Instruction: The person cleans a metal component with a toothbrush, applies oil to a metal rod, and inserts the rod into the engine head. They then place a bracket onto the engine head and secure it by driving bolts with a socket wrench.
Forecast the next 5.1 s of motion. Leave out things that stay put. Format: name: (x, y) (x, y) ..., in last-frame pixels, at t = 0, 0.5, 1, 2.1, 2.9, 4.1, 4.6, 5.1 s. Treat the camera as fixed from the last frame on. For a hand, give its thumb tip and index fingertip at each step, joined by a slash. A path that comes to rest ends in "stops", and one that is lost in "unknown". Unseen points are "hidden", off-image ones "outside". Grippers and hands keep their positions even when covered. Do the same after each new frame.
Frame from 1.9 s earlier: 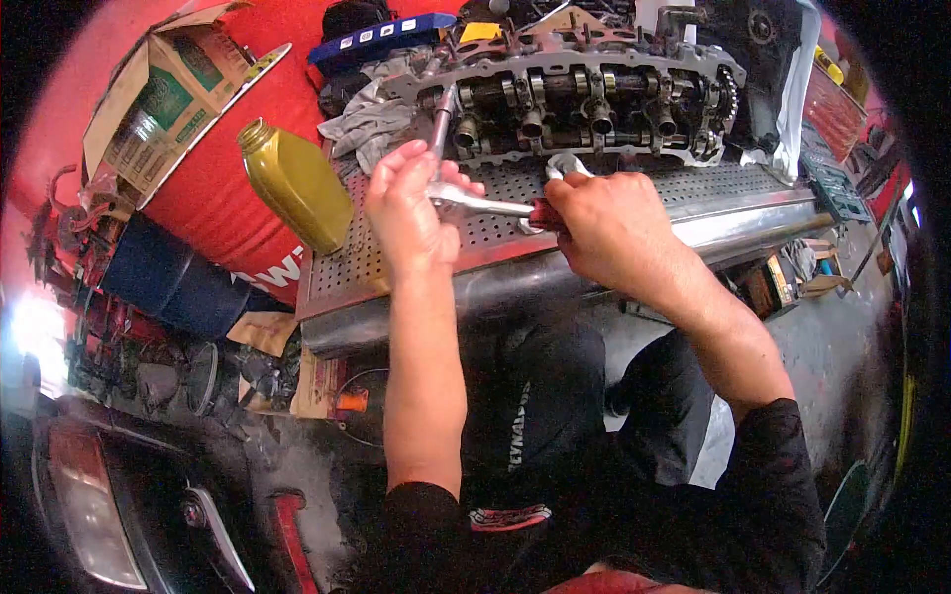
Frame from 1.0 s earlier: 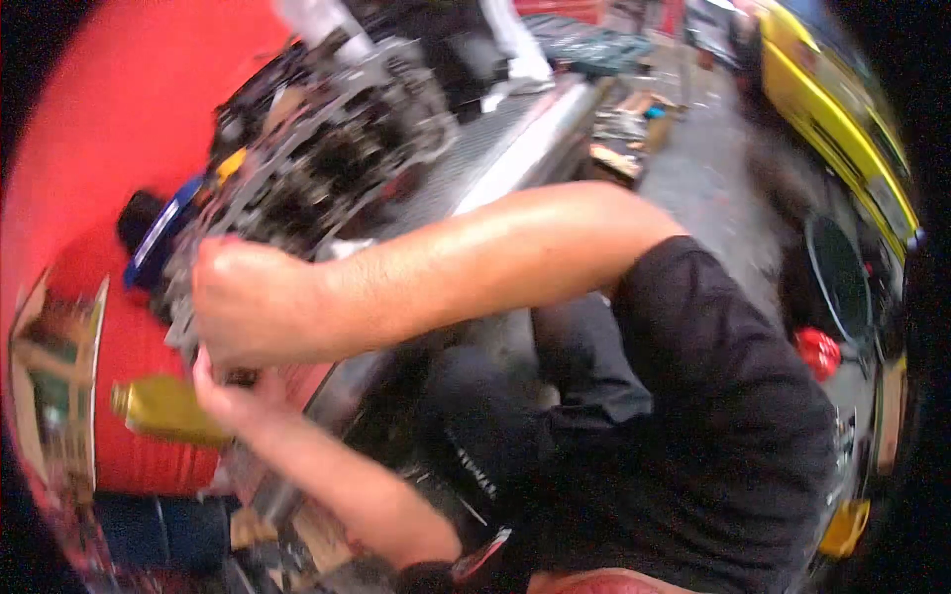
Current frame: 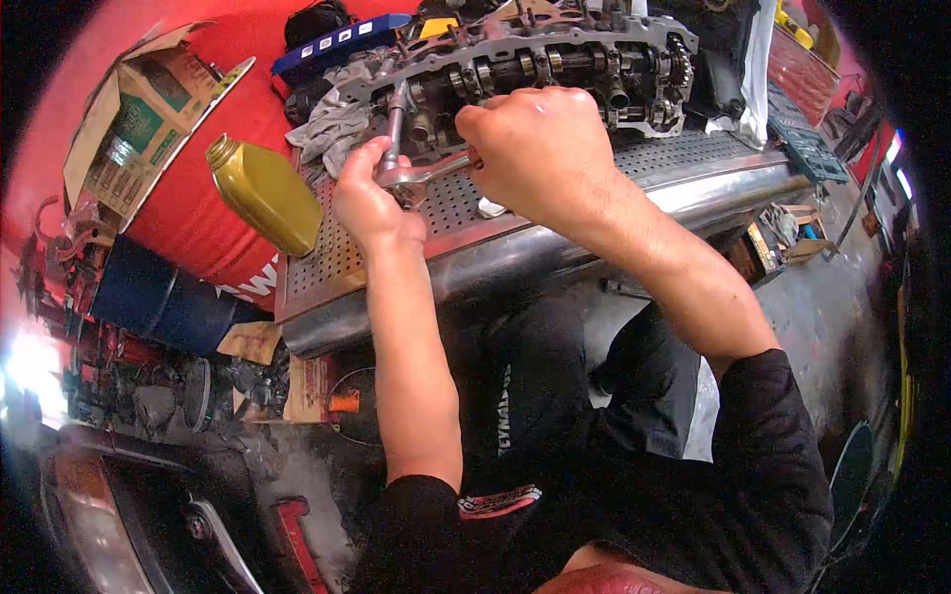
ratchet socket wrench with red handle: (437, 169) (460, 200) (448, 174) (464, 178) (469, 218) (422, 199) (476, 191) (476, 191)
left hand: (374, 142)/(383, 141) (392, 179)/(398, 169) (357, 155)/(405, 149) (390, 161)/(397, 157) (394, 184)/(388, 175) (366, 188)/(358, 186) (493, 140)/(480, 122) (341, 91)/(352, 98)
right hand: (491, 148)/(488, 140) (504, 179)/(505, 168) (474, 191)/(479, 165) (514, 176)/(516, 167) (512, 235)/(513, 149) (678, 104)/(688, 112) (692, 95)/(695, 89) (689, 86)/(674, 81)

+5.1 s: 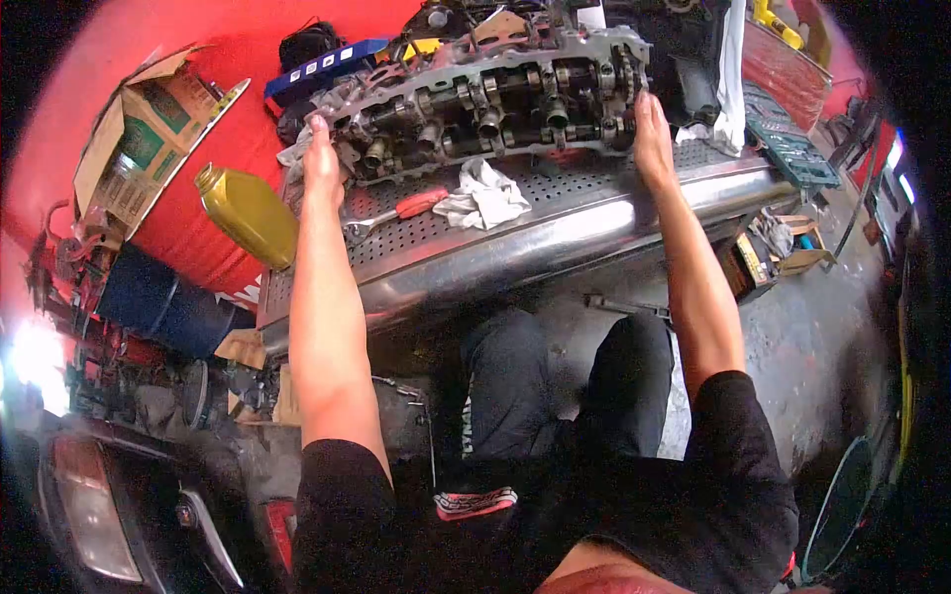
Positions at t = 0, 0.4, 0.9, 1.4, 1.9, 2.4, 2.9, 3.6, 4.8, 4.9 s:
left hand: (314, 120)/(328, 125) (444, 82)/(438, 97) (626, 79)/(615, 80) (622, 68)/(608, 69) (639, 65)/(618, 66) (632, 93)/(623, 90) (624, 112)/(615, 41) (648, 101)/(602, 50) (632, 99)/(587, 43) (631, 85)/(595, 49)
right hand: (643, 94)/(633, 90) (659, 113)/(639, 100) (682, 108)/(633, 108) (678, 109)/(636, 112) (675, 109)/(636, 113) (673, 112)/(637, 117) (671, 111)/(642, 118) stops

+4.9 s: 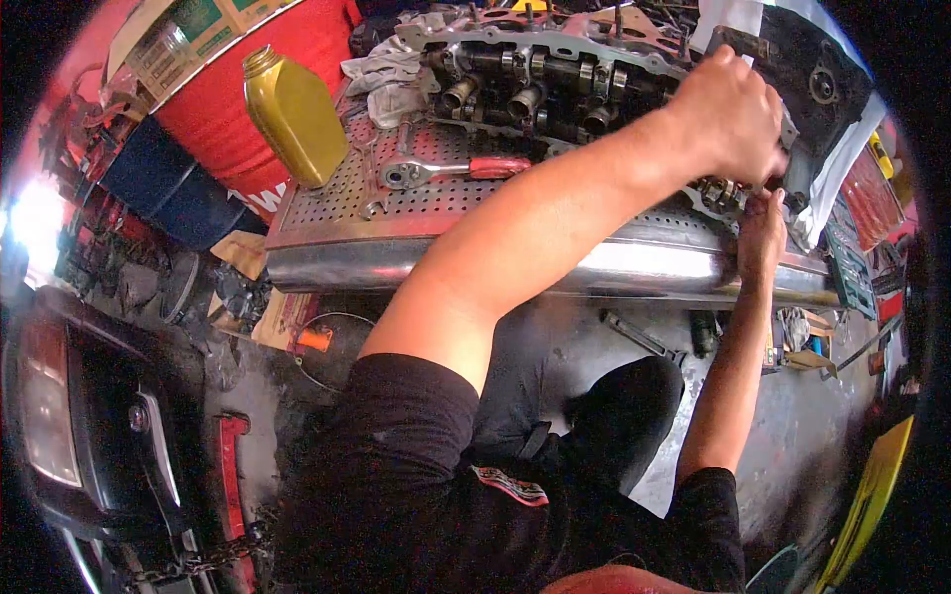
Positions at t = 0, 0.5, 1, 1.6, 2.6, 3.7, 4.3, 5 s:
camshaft with sprocket: (602, 79) (606, 80) (605, 79) (607, 78) (635, 80) (635, 80) (642, 81) (624, 80)
left hand: (776, 160)/(755, 104) (774, 172)/(749, 106) (776, 168)/(752, 95) (758, 175)/(757, 97) (786, 133)/(768, 105) (813, 111)/(768, 111) (806, 116)/(767, 114) (793, 106)/(779, 103)
right hand: (780, 192)/(751, 183) (776, 195)/(752, 189) (780, 193)/(750, 185) (776, 193)/(748, 188) (778, 195)/(747, 185) (764, 143)/(772, 163) (770, 130)/(774, 155) (745, 190)/(746, 209)

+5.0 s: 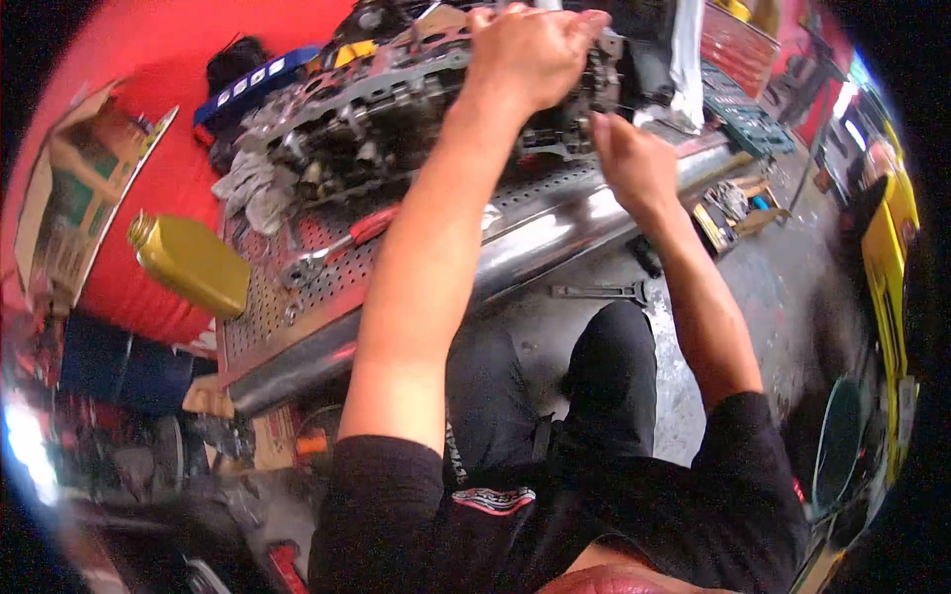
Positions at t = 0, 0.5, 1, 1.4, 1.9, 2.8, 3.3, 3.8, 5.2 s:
camshaft with sprocket: (431, 92) (414, 101) (413, 102) (414, 100) (414, 98) (416, 101) (409, 105) hidden hidden
left hand: (593, 18)/(584, 22) (601, 27)/(577, 38) (602, 28)/(574, 40) (597, 29)/(569, 38) (598, 27)/(574, 37) (600, 31)/(575, 38) (597, 34)/(586, 29) (593, 31)/(575, 17) (592, 40)/(557, 12)
right hand: (595, 120)/(607, 135) (592, 112)/(606, 121) (597, 126)/(610, 130) (584, 55)/(597, 58) (590, 51)/(596, 52) (592, 49)/(599, 54) (600, 72)/(610, 72) (609, 118)/(621, 111) (608, 116)/(624, 108)

